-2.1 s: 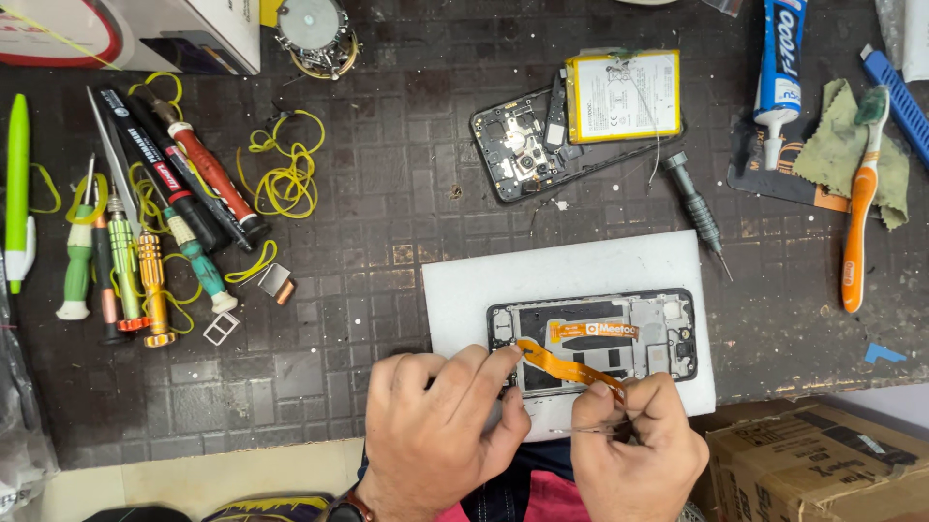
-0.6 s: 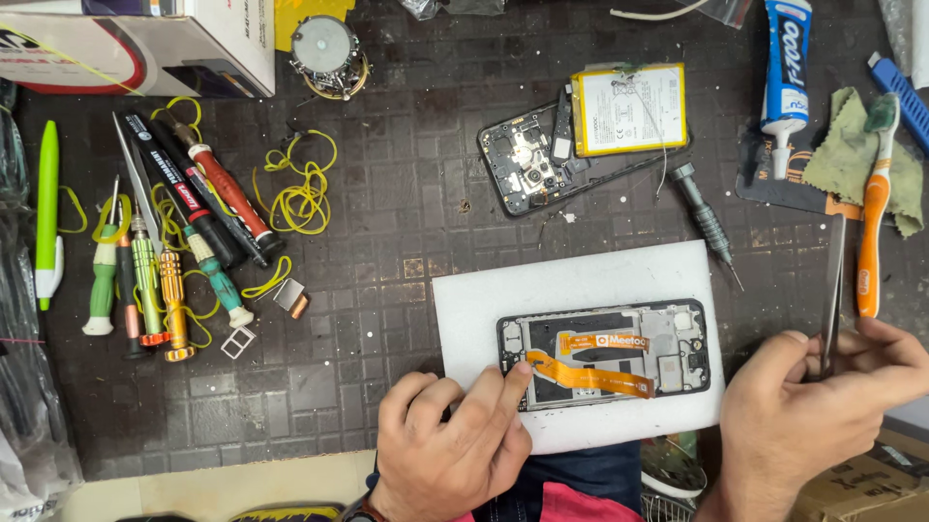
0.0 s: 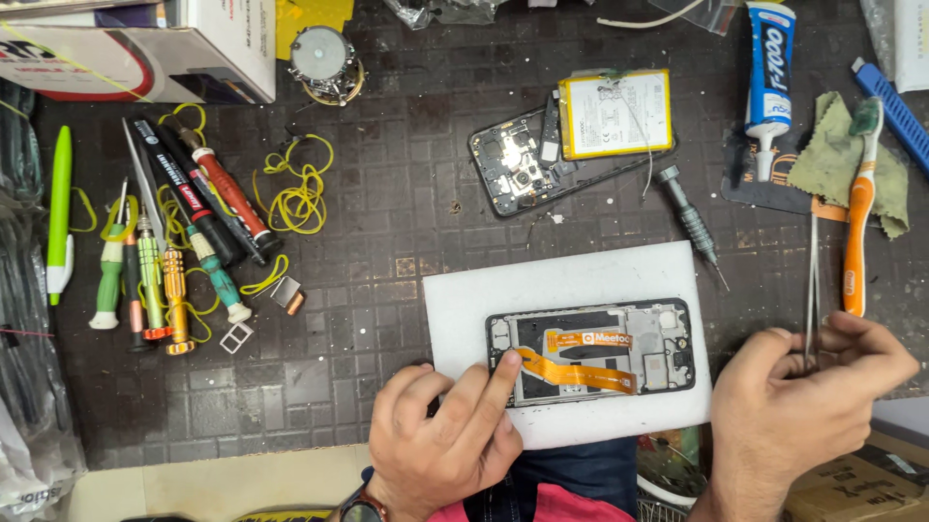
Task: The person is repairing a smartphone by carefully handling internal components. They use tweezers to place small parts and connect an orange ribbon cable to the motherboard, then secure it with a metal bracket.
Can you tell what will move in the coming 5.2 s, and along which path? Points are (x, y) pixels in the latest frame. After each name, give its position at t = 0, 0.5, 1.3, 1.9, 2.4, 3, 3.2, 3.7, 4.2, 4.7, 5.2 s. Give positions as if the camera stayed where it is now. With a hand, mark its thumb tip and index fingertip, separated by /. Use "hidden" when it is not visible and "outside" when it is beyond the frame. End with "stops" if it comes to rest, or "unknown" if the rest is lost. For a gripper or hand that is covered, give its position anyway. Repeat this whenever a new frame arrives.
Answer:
metal tweezers: (813, 294) (760, 290) (520, 428) (500, 413) (490, 416) (487, 374) (488, 366) (680, 334) (844, 268) (801, 255) (767, 270)
orange ribbon cable: (575, 374) (575, 378) (523, 356) (523, 353) (521, 353) (519, 353) (522, 352) (566, 369) (571, 373) stops
right hand: (790, 346)/(830, 335) (759, 333)/(791, 330) (528, 385)/(528, 351) (531, 378)/(530, 348) (530, 371)/(534, 352) (533, 365)/(533, 342) (536, 360)/(541, 339) (690, 336)/(686, 334) (809, 283)/(805, 317) (772, 289)/(800, 311) (766, 294)/(781, 325)

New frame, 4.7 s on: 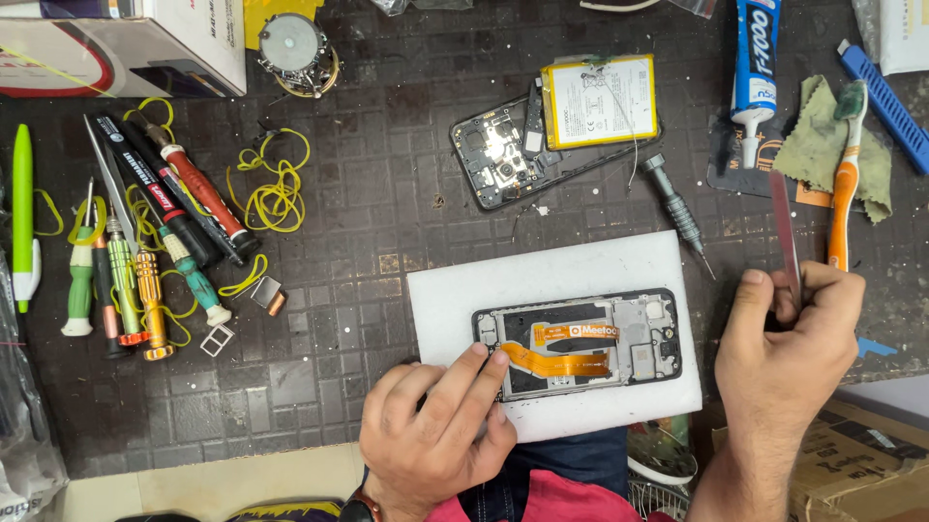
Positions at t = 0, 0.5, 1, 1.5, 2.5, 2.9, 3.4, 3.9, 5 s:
metal tweezers: (785, 239) (752, 255) (780, 250) (871, 262) (850, 293) (848, 305) (841, 293) (742, 151) (769, 170)
left hand: (493, 398)/(500, 354) (494, 402)/(499, 360) (496, 399)/(497, 356) (495, 400)/(496, 356) (488, 394)/(464, 367) (484, 393)/(475, 376) (487, 392)/(479, 362) stops
right hand: (757, 274)/(785, 295) (751, 279)/(766, 309) (793, 283)/(771, 304) (864, 311)/(836, 306) (815, 284)/(838, 280) (792, 270)/(813, 266) (780, 264)/(802, 256) (666, 156)/(684, 135) (696, 164)/(729, 159)

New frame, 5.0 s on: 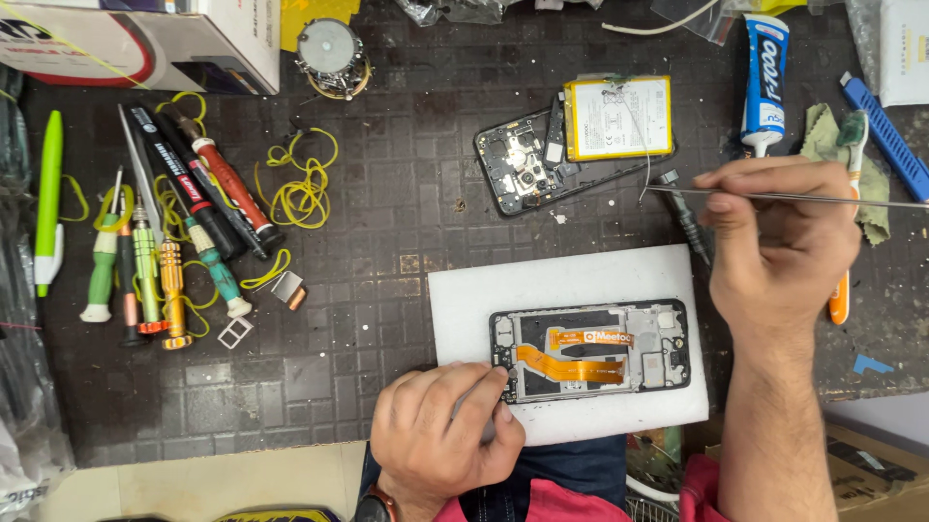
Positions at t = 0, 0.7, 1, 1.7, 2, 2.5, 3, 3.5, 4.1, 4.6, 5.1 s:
metal tweezers: (784, 197) (833, 267) (803, 476) (723, 451) (721, 460) (717, 469) (676, 500) outside outside (566, 481) (547, 462)
thin black antenna wire: hidden hidden hidden (669, 405) (683, 433) (677, 440) (628, 393) (639, 405) (673, 417) (547, 413) hidden
left hand: (498, 398)/(497, 371) (498, 397)/(475, 371) (501, 400)/(476, 378) (554, 485)/(506, 453) (598, 498)/(564, 452) (574, 472)/(563, 475) (562, 487)/(552, 486) (566, 503)/(553, 495) (546, 486)/(540, 453) (477, 410)/(471, 391) (486, 370)/(486, 342)
right hand: (713, 188)/(745, 185) (825, 280)/(847, 269) (752, 436)/(771, 448) (718, 447)/(716, 441) (728, 460)/(719, 455) (722, 468)/(710, 466) (682, 508)/(708, 505) (581, 496)/(602, 477) (582, 472)/(605, 473) (553, 426)/(572, 417) (541, 400)/(553, 393)

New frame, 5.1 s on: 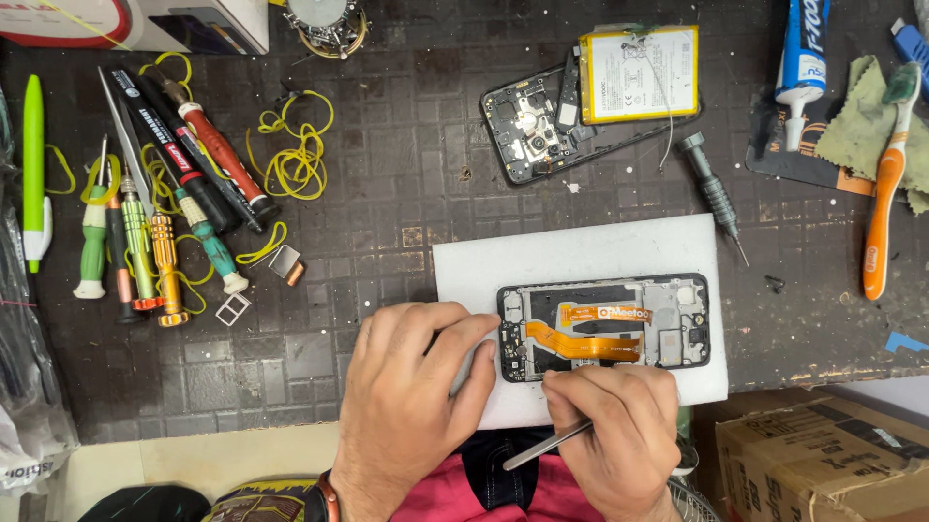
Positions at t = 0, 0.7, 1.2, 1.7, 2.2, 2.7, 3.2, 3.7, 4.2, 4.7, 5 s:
left hand: (488, 348)/(487, 319) (489, 348)/(495, 320) (490, 350)/(496, 320) (493, 366)/(507, 328) (481, 358)/(499, 326) (490, 366)/(505, 332) (484, 365)/(515, 328) (479, 358)/(504, 329) stops

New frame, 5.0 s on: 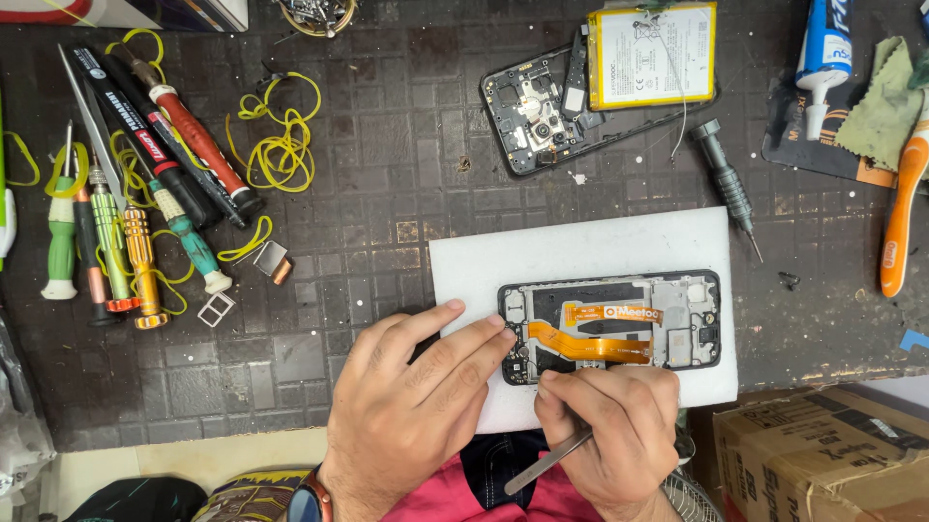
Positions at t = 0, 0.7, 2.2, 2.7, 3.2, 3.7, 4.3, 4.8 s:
left hand: (484, 364)/(505, 334) (486, 371)/(509, 335) (484, 380)/(498, 333) (490, 383)/(513, 340) (491, 381)/(510, 336) (481, 385)/(505, 331) (493, 375)/(507, 332) (498, 386)/(507, 337)

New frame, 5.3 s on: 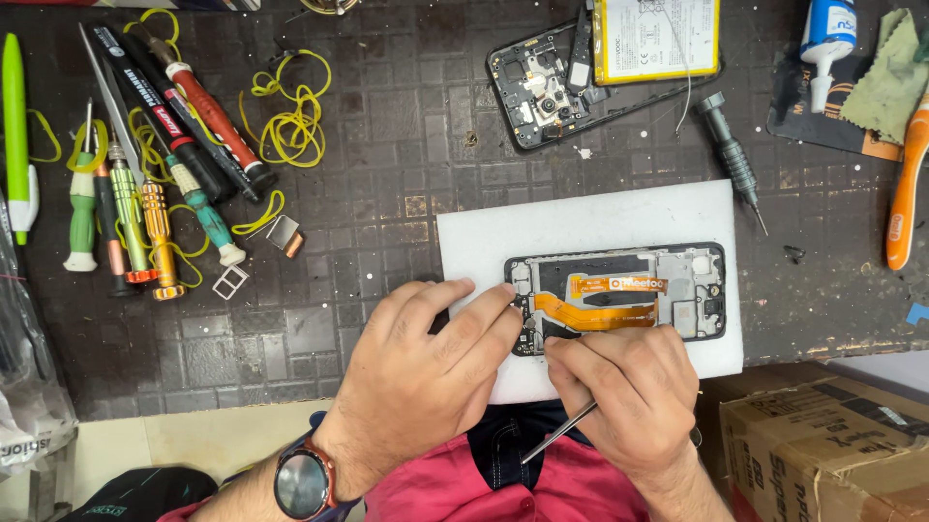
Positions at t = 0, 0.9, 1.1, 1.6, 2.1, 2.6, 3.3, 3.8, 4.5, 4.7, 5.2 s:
left hand: (494, 352)/(512, 313) (490, 360)/(511, 307) (474, 313)/(475, 294) (507, 296)/(490, 256) (518, 309)/(499, 266) stops

